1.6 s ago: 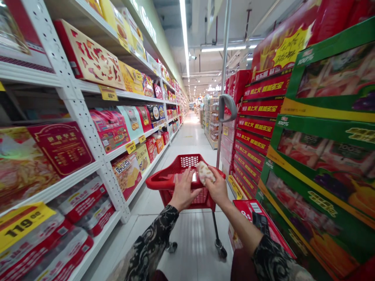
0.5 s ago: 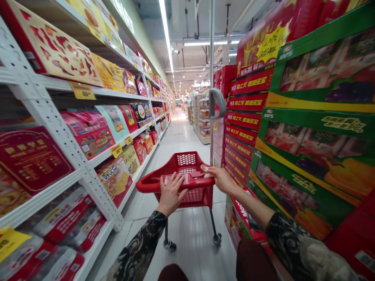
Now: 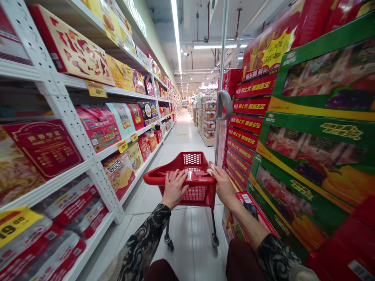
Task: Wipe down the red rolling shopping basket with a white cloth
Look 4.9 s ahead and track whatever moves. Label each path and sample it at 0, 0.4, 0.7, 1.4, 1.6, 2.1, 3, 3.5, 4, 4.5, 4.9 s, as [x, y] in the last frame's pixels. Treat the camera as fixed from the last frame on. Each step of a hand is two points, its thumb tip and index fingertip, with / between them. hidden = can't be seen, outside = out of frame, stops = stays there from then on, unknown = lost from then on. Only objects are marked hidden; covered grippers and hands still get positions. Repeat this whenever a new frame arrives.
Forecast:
white cloth: [211, 168] [211, 166] [203, 168] [210, 170] [197, 168] [201, 163] [197, 168] [193, 177] [195, 178] [189, 172] [185, 177]
left hand: [187, 184]/[188, 174] [192, 183]/[192, 173] [195, 182]/[196, 173] [188, 185]/[188, 173] [189, 186]/[189, 172] [185, 188]/[184, 173] [181, 191]/[183, 176] [195, 186]/[197, 170] [196, 185]/[200, 174] [200, 185]/[201, 177] [189, 184]/[190, 175]
right hand: [216, 178]/[207, 171] [213, 181]/[208, 170] [208, 184]/[202, 173] [210, 181]/[209, 169] [201, 182]/[197, 172] [203, 178]/[199, 169] [202, 178]/[197, 171] [196, 176]/[191, 171] [207, 176]/[204, 172] stops

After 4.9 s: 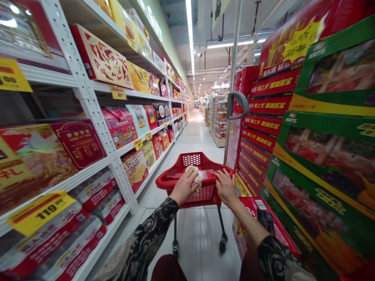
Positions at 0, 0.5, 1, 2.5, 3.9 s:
red rolling shopping basket: [194, 179] [193, 180] [193, 185] [197, 213] [172, 214]
white cloth: [195, 177] [194, 178] [188, 181] [203, 212] [211, 201]
left hand: [199, 184]/[201, 175] [196, 186]/[200, 178] [191, 188]/[192, 179] [200, 221]/[207, 210] [209, 208]/[212, 198]
right hand: [218, 180]/[214, 174] [219, 178]/[215, 174] [215, 177]/[212, 172] [226, 190]/[222, 183] [217, 207]/[218, 203]

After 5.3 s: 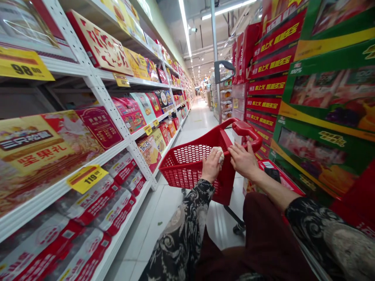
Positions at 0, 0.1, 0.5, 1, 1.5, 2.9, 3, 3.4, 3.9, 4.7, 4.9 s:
white cloth: [219, 155] [207, 160] [201, 160] [184, 164] [200, 160] [255, 136] [254, 136] [247, 138] [228, 150] [219, 168] [220, 178]
left hand: [218, 161]/[220, 153] [210, 163]/[212, 155] [202, 166]/[204, 158] [183, 169]/[185, 162] [200, 164]/[202, 158] [219, 169]/[214, 153] [218, 169]/[214, 153] [218, 170]/[214, 153] [218, 172]/[214, 153] [206, 175]/[203, 158] [205, 175]/[203, 158]
right hand: [232, 157]/[228, 148] [233, 157]/[228, 148] [219, 163]/[215, 155] [218, 162]/[215, 155] [228, 161]/[222, 151] [256, 135]/[254, 135] [256, 133]/[256, 131] [245, 145]/[246, 133] [236, 160]/[228, 155] [227, 177]/[219, 174] [227, 182]/[220, 180]

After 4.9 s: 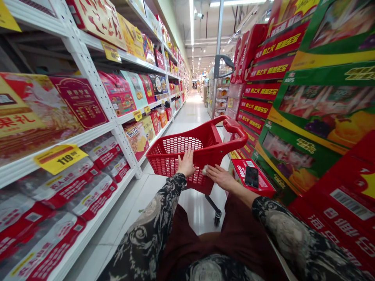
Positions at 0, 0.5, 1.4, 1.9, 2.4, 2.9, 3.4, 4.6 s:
white cloth: [206, 170] [213, 166] [234, 132] [212, 143] [215, 143] [219, 147] [213, 160] [214, 139]
right hand: [212, 175]/[206, 172] [220, 170]/[212, 167] [237, 143]/[232, 135] [221, 151]/[213, 146] [221, 153]/[214, 148] [227, 155]/[219, 151] [219, 166]/[211, 162] [221, 147]/[214, 142]

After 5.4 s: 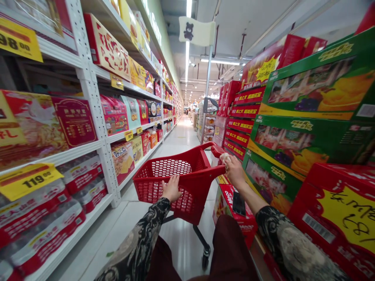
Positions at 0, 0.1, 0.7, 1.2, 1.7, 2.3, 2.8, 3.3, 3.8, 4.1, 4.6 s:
red rolling shopping basket: [176, 180] [176, 181] [177, 179] [180, 181] [182, 178] [182, 178] [183, 177] stops
white cloth: [224, 158] [223, 159] [216, 160] [219, 160] [200, 165] [194, 167] [189, 169] [179, 170] [178, 171] [167, 174] [165, 177]
left hand: [179, 192]/[180, 175] [180, 192]/[180, 176] [179, 192]/[177, 176] [180, 194]/[179, 177] [177, 194]/[177, 177] [172, 195]/[173, 179] [173, 194]/[174, 179] [162, 193]/[162, 177] [155, 192]/[153, 178] [166, 178]/[165, 170] [164, 180]/[167, 174]
right hand: [225, 165]/[220, 160] [225, 166]/[220, 160] [221, 167]/[216, 161] [219, 166]/[215, 161] [204, 172]/[200, 167] [198, 173]/[194, 169] [191, 174]/[188, 171] [180, 175]/[178, 171] [179, 177]/[176, 171] [170, 183]/[168, 170] [184, 180]/[181, 173]

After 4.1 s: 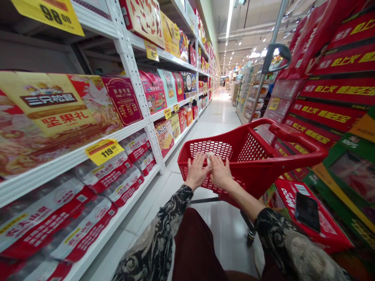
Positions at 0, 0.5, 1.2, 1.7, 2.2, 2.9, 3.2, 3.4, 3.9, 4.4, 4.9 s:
red rolling shopping basket: [230, 165] [228, 164] [230, 162] [230, 161] [227, 160] [232, 157] [233, 157] [233, 158] [231, 158] stops
white cloth: [209, 160] [206, 162] [211, 162] [212, 160] [199, 157] [228, 158] [238, 156] [247, 156] [273, 154] [298, 152] [260, 156]
left hand: [209, 166]/[206, 156] [205, 166]/[209, 159] [210, 165]/[212, 158] [207, 166]/[211, 158] [201, 164]/[198, 154] [224, 163]/[227, 154] [236, 163]/[238, 152] unknown
right hand: [212, 171]/[210, 156] [230, 170]/[225, 161] [233, 171]/[227, 163] [234, 170]/[228, 162] [232, 170]/[228, 162] [253, 164]/[249, 153] [268, 162]/[265, 149] [271, 163]/[269, 149] [291, 166]/[296, 147] [305, 167]/[316, 148] [299, 175]/[303, 157]

